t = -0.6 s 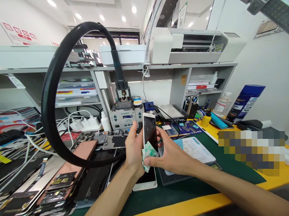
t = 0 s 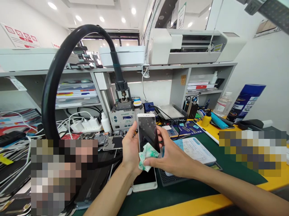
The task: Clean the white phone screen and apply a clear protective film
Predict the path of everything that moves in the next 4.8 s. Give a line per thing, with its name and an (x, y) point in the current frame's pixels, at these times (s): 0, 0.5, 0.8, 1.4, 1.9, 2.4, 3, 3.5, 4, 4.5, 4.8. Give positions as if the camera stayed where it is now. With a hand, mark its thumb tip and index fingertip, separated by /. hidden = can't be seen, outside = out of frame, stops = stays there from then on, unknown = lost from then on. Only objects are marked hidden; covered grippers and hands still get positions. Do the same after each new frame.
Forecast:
white smartphone: (149, 138) (146, 137) (146, 136) (149, 139) (154, 142) (155, 143) (157, 146) (161, 150) (160, 148) (157, 142) (153, 138)
green-stained white cleaning cloth: (148, 157) (156, 153) (157, 154) (156, 145) (164, 126) (169, 122) (169, 123) (164, 125) (164, 126) (153, 140) (149, 147)
left hand: (139, 123)/(155, 125) (137, 123)/(152, 122) (138, 123)/(152, 122) (142, 124)/(151, 122) (149, 124)/(163, 128) (150, 125)/(166, 128) (153, 127)/(170, 135) (160, 131)/(173, 142) (158, 134)/(169, 138) (147, 125)/(160, 126) (141, 125)/(155, 124)
right hand: (146, 164)/(151, 127) (154, 160)/(149, 128) (156, 161)/(148, 126) (159, 147)/(156, 116) (165, 127)/(160, 114) (169, 120)/(163, 123) (167, 121)/(164, 124) (165, 123)/(167, 132) (161, 126)/(166, 117) (150, 145)/(154, 131) (146, 158)/(152, 131)

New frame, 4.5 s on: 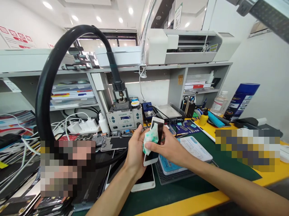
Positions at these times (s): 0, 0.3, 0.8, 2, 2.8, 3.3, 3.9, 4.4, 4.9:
white smartphone: (154, 142) (150, 138) (144, 135) (140, 133) (143, 135) (148, 137) (152, 140) (156, 141) (158, 144)
green-stained white cleaning cloth: (150, 140) (146, 147) (145, 151) (148, 149) (154, 147) (156, 134) (163, 120) (169, 116) (166, 120)
left hand: (144, 125)/(157, 126) (138, 125)/(153, 124) (132, 124)/(147, 122) (132, 123)/(145, 120) (134, 123)/(149, 122) (139, 124)/(149, 121) (145, 124)/(157, 122) (148, 125)/(167, 131) (152, 131)/(169, 134)
right hand: (147, 145)/(152, 130) (143, 158)/(149, 131) (141, 163)/(147, 132) (148, 152)/(146, 136) (155, 151)/(147, 138) (157, 139)/(152, 128) (163, 123)/(161, 125) (168, 117)/(164, 121) (166, 120)/(165, 124)

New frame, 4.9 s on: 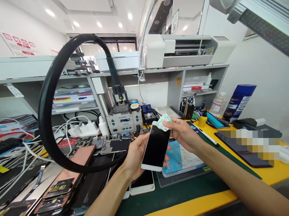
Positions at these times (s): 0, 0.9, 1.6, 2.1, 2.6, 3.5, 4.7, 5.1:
white smartphone: (156, 146) (155, 145) (153, 145) (154, 145) (154, 144) (160, 156) (161, 160) (161, 159)
green-stained white cleaning cloth: (164, 122) (159, 123) (156, 128) (152, 132) (151, 134) (158, 149) (160, 151) (160, 152)
left hand: (150, 133)/(167, 136) (155, 134)/(164, 136) (151, 135)/(160, 136) (149, 135)/(157, 136) (156, 134)/(162, 134) (166, 149)/(168, 148) (166, 152)/(170, 149) (166, 157)/(170, 151)
right hand: (164, 122)/(163, 126) (161, 122)/(161, 122) (155, 130)/(156, 125) (151, 137)/(153, 129) (151, 139)/(154, 131) (161, 140)/(157, 138) (162, 141)/(160, 143) (161, 137)/(160, 139)

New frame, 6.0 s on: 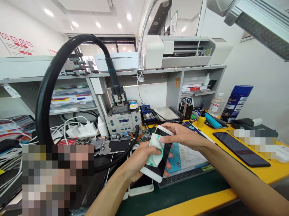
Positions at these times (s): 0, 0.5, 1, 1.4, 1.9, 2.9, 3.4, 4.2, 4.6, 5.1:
white smartphone: (158, 154) (159, 145) (165, 137) (164, 137) (164, 132) (164, 132) (164, 131) (166, 131) (162, 134) (162, 135)
green-stained white cleaning cloth: (156, 150) (157, 142) (160, 134) (158, 134) (158, 130) (157, 129) (157, 128) (158, 128) (156, 132) (157, 131)
left hand: (162, 155)/(167, 147) (155, 139)/(160, 140) (154, 138)/(153, 140) (152, 137)/(152, 142) (151, 136)/(150, 140) (148, 135)/(147, 139) (149, 135)/(148, 136) (151, 140)/(155, 138) (151, 135)/(145, 132) (150, 135)/(146, 134)
right hand: (161, 140)/(157, 132) (162, 135)/(163, 131) (164, 130)/(168, 126) (163, 130)/(166, 127) (165, 125)/(167, 121) (164, 124)/(167, 121) (165, 124)/(166, 120) (166, 123)/(166, 120) (164, 125)/(165, 122) (164, 125)/(165, 122)

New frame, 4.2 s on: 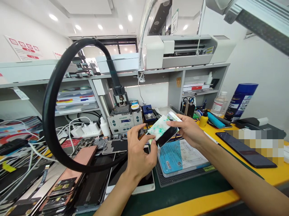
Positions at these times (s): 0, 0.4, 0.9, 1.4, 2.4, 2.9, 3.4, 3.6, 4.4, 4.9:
left hand: (152, 140)/(156, 138) (152, 135)/(146, 132) (150, 135)/(147, 133) (149, 135)/(146, 135) (146, 135)/(146, 138) (145, 136)/(145, 138) (145, 135)/(144, 136) (146, 136)/(146, 137) (151, 136)/(149, 137) (153, 139)/(153, 136)

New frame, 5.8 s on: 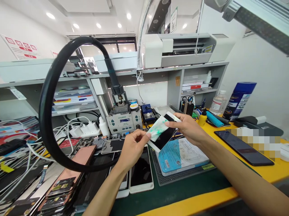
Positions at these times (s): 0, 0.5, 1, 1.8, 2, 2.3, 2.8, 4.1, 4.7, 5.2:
white smartphone: (163, 132) (164, 132) (165, 131) (165, 138) (165, 143) (166, 144) (167, 145) (168, 148) stops
green-stained white cleaning cloth: (158, 129) (158, 127) (158, 127) (159, 132) (159, 138) (159, 140) stops
left hand: (151, 133)/(150, 142) (147, 133)/(146, 140) (147, 132)/(146, 139) (145, 131)/(147, 134) (155, 135)/(159, 140) (156, 138)/(153, 145) (154, 144)/(154, 144) (157, 145)/(154, 146) (157, 146)/(155, 142) (159, 146)/(160, 148)
right hand: (165, 123)/(168, 121) (166, 123)/(169, 121) (167, 123)/(170, 122) (166, 128)/(167, 125) (165, 131)/(164, 128) (165, 132)/(165, 130) (165, 133)/(166, 131) (165, 135)/(165, 132) (165, 136)/(165, 133) (164, 134)/(162, 133)

